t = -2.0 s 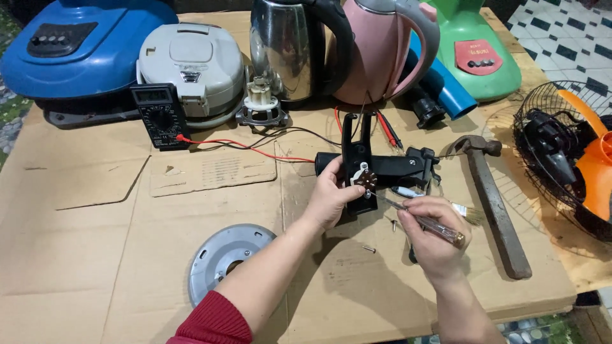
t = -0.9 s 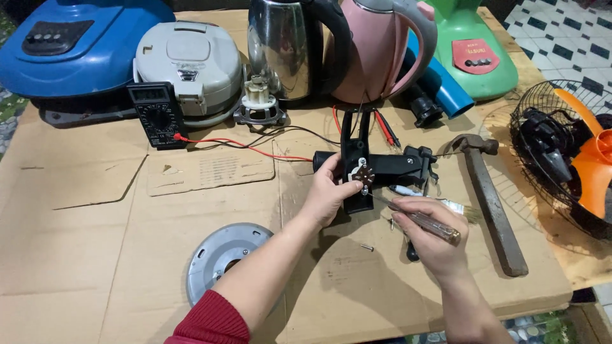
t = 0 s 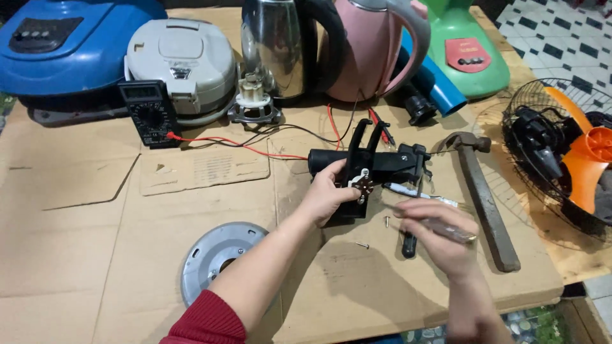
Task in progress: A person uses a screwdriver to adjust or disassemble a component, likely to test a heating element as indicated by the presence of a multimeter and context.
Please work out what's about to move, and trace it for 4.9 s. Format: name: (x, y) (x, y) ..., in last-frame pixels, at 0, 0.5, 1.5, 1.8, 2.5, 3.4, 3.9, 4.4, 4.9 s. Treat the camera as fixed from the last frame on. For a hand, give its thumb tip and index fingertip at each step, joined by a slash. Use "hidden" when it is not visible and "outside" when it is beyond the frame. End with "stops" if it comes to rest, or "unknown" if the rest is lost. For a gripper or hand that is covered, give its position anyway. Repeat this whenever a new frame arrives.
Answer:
clear-handled screwdriver: (435, 224) (413, 230) (418, 241) (426, 226) (402, 229) (446, 235) (450, 235) (426, 238) (455, 271)
right hand: (395, 222)/(403, 216) (393, 221)/(395, 221) (390, 232)/(381, 236) (396, 220)/(408, 214) (378, 224)/(378, 224) (433, 234)/(437, 228) (431, 233)/(434, 227) (414, 239)/(413, 235) (443, 267)/(445, 262)

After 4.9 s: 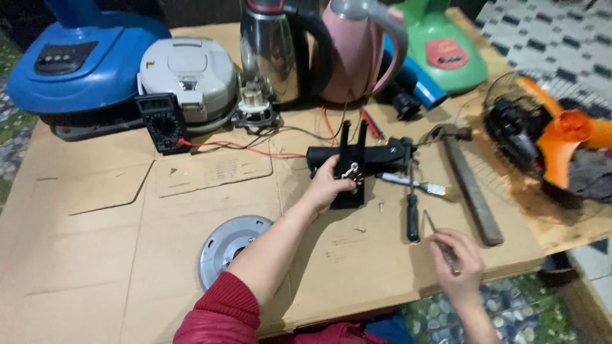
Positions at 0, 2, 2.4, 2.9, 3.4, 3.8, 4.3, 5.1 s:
black forked bracket with rotary switch: (352, 167) (349, 168) (351, 168) (315, 147) (312, 146) (314, 161) (348, 183) (356, 176)
clear-handled screwdriver: (444, 245) (450, 241) (452, 237) (456, 240) (473, 239) (389, 155) (350, 142) (429, 215)
black tubular fan neck: (368, 157) (368, 157) (368, 157) (368, 157) (368, 157) (368, 157) (328, 178) (334, 171)
left hand: (355, 186)/(351, 160) (349, 186)/(350, 165) (352, 189)/(352, 167) (326, 171)/(319, 148) (325, 168)/(314, 144) (323, 186)/(317, 158) (349, 212)/(351, 178) (357, 193)/(349, 163)
right hand: (433, 242)/(434, 237) (443, 242)/(447, 231) (444, 241)/(450, 227) (449, 241)/(448, 230) (462, 233)/(462, 224) (379, 176)/(376, 154) (366, 188)/(354, 169) (436, 207)/(408, 207)

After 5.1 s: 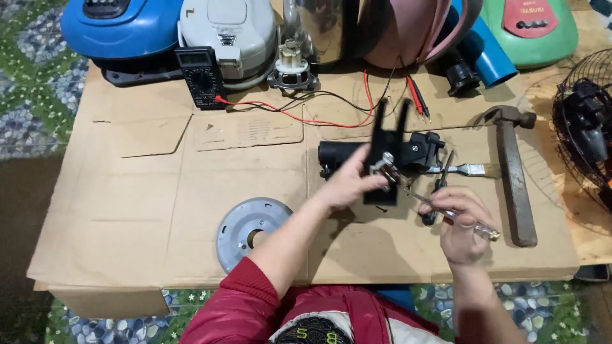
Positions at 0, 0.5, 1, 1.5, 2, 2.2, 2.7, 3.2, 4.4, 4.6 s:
clear-handled screwdriver: (453, 215) (491, 176) (438, 176) (435, 193) (430, 196) (422, 191) (419, 190) (418, 184) (415, 180) (421, 175)
left hand: (383, 178)/(381, 144) (386, 184)/(385, 156) (381, 179)/(376, 146) stops
right hand: (463, 210)/(434, 202) (473, 170)/(482, 157) (428, 175)/(425, 153) (416, 190)/(425, 186) (405, 185)/(417, 182) (401, 183)/(408, 183) (399, 183)/(402, 185) (398, 186)/(397, 182) (400, 180)/(396, 177) (400, 170)/(403, 167)

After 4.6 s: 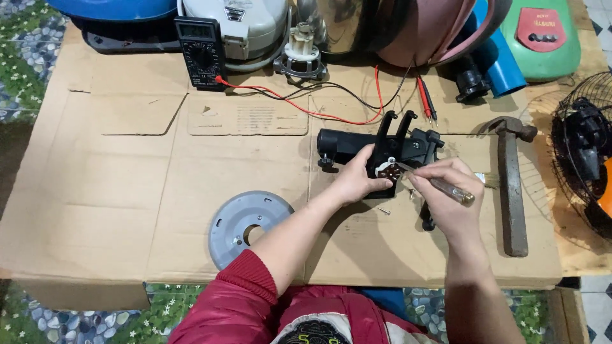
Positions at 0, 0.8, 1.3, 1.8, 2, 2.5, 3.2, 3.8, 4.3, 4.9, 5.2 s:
clear-handled screwdriver: (435, 183) (446, 209) (427, 218) (416, 218) (418, 218) (429, 214) (418, 220) (418, 219) (414, 220) (414, 219) (418, 224)
left hand: (393, 183)/(384, 146) (390, 177)/(379, 142) (390, 170)/(382, 138) (389, 169)/(382, 142) (390, 169)/(384, 141) (386, 170)/(381, 144) stops
right hand: (413, 175)/(417, 173) (438, 205)/(446, 200) (413, 214)/(425, 216) (407, 215)/(400, 219) (407, 214)/(401, 223) (415, 212)/(421, 206) (407, 219)/(406, 215) (406, 212)/(402, 209) (401, 216)/(394, 215) (397, 212)/(394, 206) (404, 216)/(393, 215)

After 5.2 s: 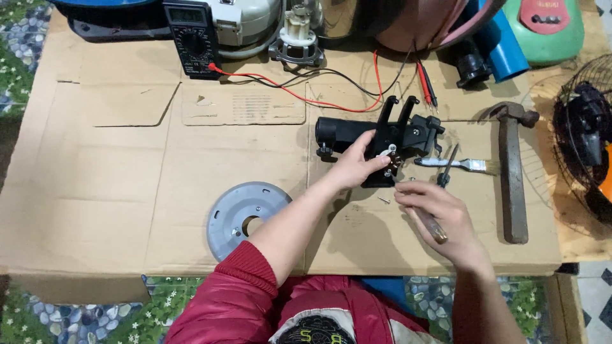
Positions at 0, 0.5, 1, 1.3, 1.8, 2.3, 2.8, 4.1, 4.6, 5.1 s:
clear-handled screwdriver: (420, 210) (429, 204) (422, 204) (428, 206) (429, 204) (431, 204) (417, 212) (423, 203) stops
right hand: (406, 202)/(394, 202) (406, 188)/(417, 191) (399, 191)/(400, 193) (408, 197)/(408, 197) (408, 191)/(416, 192) (412, 188)/(424, 190) (404, 201)/(395, 205) (403, 192)/(407, 191) (409, 191)/(416, 193) (405, 194)/(409, 196)

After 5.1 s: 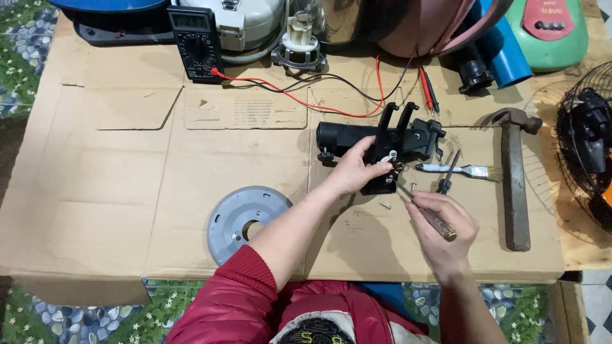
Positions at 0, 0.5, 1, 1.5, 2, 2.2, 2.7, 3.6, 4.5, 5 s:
left hand: (392, 166)/(385, 140) (390, 167)/(383, 140) (390, 168)/(384, 141) (392, 168)/(386, 141) (392, 168)/(387, 140) (390, 167)/(383, 140) (389, 164)/(382, 137) (383, 152)/(378, 122) (382, 157)/(376, 126) (385, 162)/(377, 129)
right hand: (406, 202)/(411, 204) (415, 208)/(421, 209) (413, 197)/(426, 202) (407, 204)/(408, 208) (408, 200)/(423, 202) (408, 198)/(422, 202) (406, 217)/(403, 214) (409, 203)/(412, 196) (405, 199)/(409, 195) (401, 198)/(406, 195)

